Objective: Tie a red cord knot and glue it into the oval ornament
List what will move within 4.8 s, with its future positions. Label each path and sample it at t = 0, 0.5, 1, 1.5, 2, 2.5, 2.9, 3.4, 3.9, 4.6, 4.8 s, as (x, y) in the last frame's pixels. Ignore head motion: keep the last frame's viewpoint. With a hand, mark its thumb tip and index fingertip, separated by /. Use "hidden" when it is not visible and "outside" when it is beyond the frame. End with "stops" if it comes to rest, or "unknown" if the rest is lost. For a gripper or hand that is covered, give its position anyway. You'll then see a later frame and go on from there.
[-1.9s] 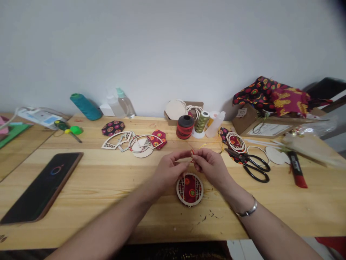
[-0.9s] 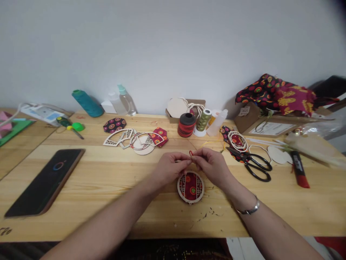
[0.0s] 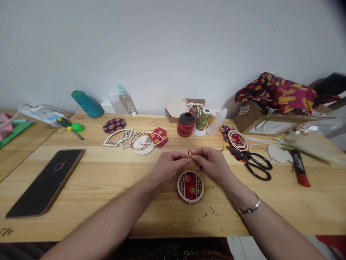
left hand: (193, 159)/(194, 160) (193, 159)/(194, 160) (194, 163)/(199, 157) (193, 161)/(195, 162) (194, 161)/(193, 162) (193, 159)/(193, 162) (191, 154)/(191, 156) (189, 153)/(189, 155) (188, 153)/(186, 155) (196, 160)/(197, 161) (196, 159)/(196, 161)
right hand: (191, 155)/(191, 157) (190, 155)/(192, 156) (191, 156)/(191, 158) (191, 156)/(192, 159) (191, 155)/(192, 156) (191, 154)/(192, 158) (195, 156)/(192, 158) (189, 163)/(187, 163) (188, 169)/(187, 171) (191, 152)/(194, 159) (191, 152)/(195, 158)

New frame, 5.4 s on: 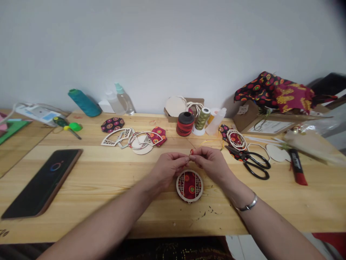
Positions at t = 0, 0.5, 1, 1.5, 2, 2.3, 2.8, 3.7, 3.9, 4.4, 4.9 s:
left hand: (193, 159)/(192, 161) (193, 158)/(192, 161) (193, 161)/(191, 163) (192, 162)/(195, 163) (195, 161)/(194, 163) (196, 163)/(195, 165) (196, 162)/(193, 166) (194, 162)/(195, 165) (190, 161)/(194, 164) (188, 161)/(192, 163) (186, 161)/(190, 154)
right hand: (189, 156)/(192, 159) (194, 153)/(193, 156) (195, 152)/(194, 155) (195, 152)/(194, 154) (192, 151)/(193, 153) (193, 152)/(194, 154) (192, 152)/(192, 154) stops

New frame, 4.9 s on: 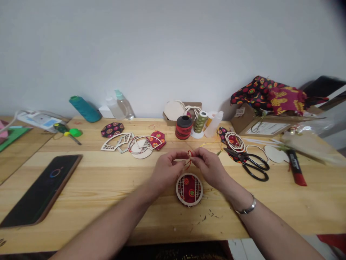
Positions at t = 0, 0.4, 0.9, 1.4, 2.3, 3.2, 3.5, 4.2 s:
left hand: (185, 164)/(189, 157) (190, 165)/(193, 163) (192, 164)/(194, 164) (193, 163)/(195, 162) (191, 162)/(193, 162) (187, 155)/(188, 160) stops
right hand: (192, 158)/(191, 160) (191, 159)/(190, 161) (191, 159)/(190, 160) (190, 160)/(190, 161) (192, 165)/(189, 161) (192, 158)/(190, 161) (187, 164)/(186, 164) (195, 154)/(192, 159)

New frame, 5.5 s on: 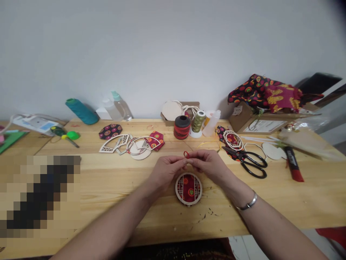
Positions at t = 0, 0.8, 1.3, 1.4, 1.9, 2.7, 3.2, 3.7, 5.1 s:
left hand: (190, 161)/(189, 166) (190, 162)/(190, 166) (189, 159)/(191, 162) (188, 158)/(190, 161) (191, 165)/(194, 166) (187, 161)/(189, 153) (188, 164)/(193, 161) (189, 163)/(191, 161) (187, 157)/(188, 157)
right hand: (186, 160)/(185, 158) (187, 158)/(187, 159) (190, 155)/(191, 159) (191, 154)/(192, 158) (189, 154)/(192, 158) (189, 156)/(190, 160) stops

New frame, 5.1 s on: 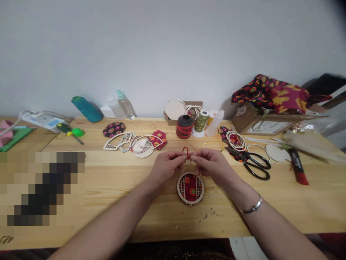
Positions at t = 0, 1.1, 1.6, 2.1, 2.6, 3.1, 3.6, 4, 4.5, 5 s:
left hand: (189, 156)/(190, 156) (189, 158)/(187, 159) (188, 155)/(189, 158) (195, 161)/(194, 165) (194, 159)/(194, 160) (193, 160)/(194, 161) (192, 159)/(193, 161) (191, 156)/(190, 160) (191, 164)/(196, 165) (190, 168)/(194, 167)
right hand: (190, 156)/(192, 159) (189, 166)/(187, 166) (198, 154)/(196, 161) (190, 156)/(190, 158) (187, 160)/(187, 156) (189, 158)/(190, 158) (194, 154)/(193, 158) (195, 154)/(193, 157) (192, 155)/(193, 157) (190, 155)/(193, 157)

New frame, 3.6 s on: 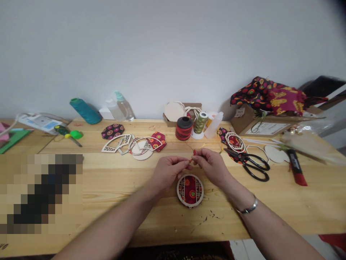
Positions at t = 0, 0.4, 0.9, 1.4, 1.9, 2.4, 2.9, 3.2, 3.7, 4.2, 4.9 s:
red cord: (194, 157) (193, 157) (193, 157) (191, 157) (191, 157) (191, 156) (191, 156) (190, 157) (189, 158) (187, 158) (185, 155)
left hand: (192, 161)/(193, 163) (190, 158)/(190, 162) (191, 166)/(196, 167) (190, 170)/(194, 169) (191, 166)/(194, 155) (189, 163)/(194, 162) (192, 164)/(195, 163) (192, 163)/(195, 163) (193, 163)/(193, 165) (190, 158)/(188, 161) (187, 158)/(186, 157)
right hand: (193, 156)/(193, 160) (195, 156)/(193, 159) (192, 157)/(193, 159) (190, 157)/(193, 158) (190, 158)/(192, 161) (190, 158)/(191, 161) (188, 158)/(192, 159) (189, 158)/(191, 158) (188, 159)/(190, 160) (192, 158)/(192, 161) (189, 167)/(186, 164)

